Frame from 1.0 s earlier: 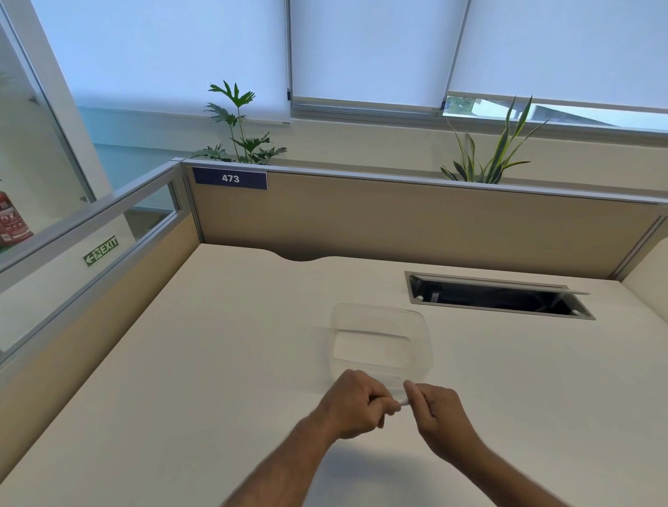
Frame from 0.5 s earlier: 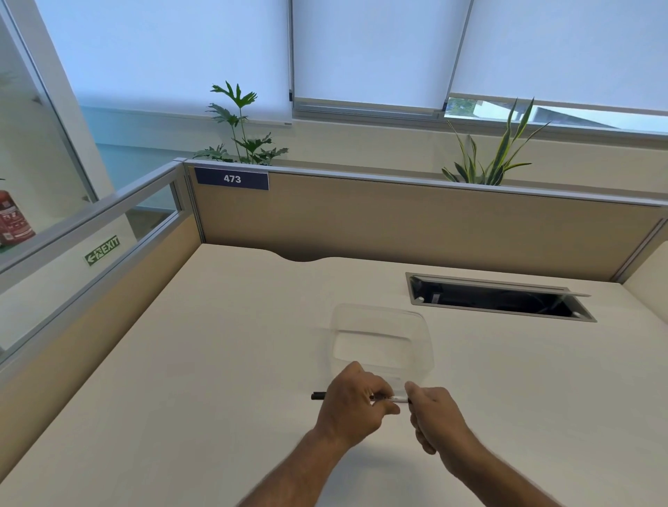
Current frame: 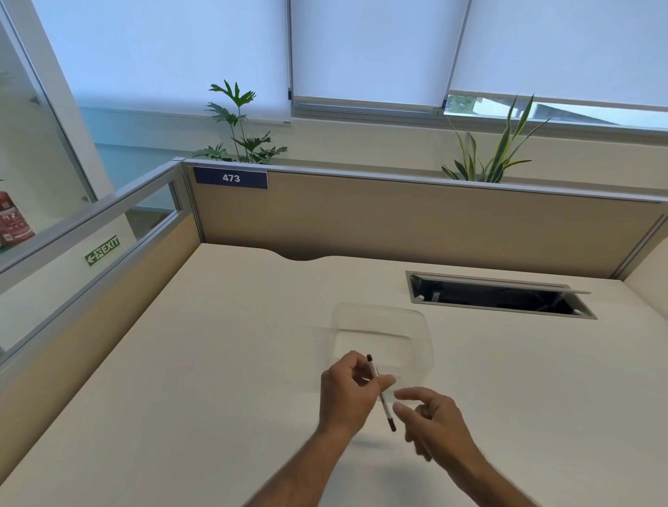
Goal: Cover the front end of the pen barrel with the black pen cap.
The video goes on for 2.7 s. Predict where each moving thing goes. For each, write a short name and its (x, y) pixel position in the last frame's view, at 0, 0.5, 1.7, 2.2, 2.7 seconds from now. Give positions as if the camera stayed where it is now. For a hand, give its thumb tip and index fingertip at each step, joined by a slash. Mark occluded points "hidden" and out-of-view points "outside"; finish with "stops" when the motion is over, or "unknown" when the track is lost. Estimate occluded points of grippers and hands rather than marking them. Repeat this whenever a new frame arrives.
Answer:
white pen with black cap: (381, 394) (400, 420) (401, 447) stops
left hand: (395, 378)/(375, 377) (404, 447)/(388, 424) (366, 437)/(333, 385) stops
right hand: (396, 400)/(393, 401) (398, 421)/(402, 407) (397, 445)/(401, 447) (403, 444)/(407, 449) (399, 446)/(409, 451)

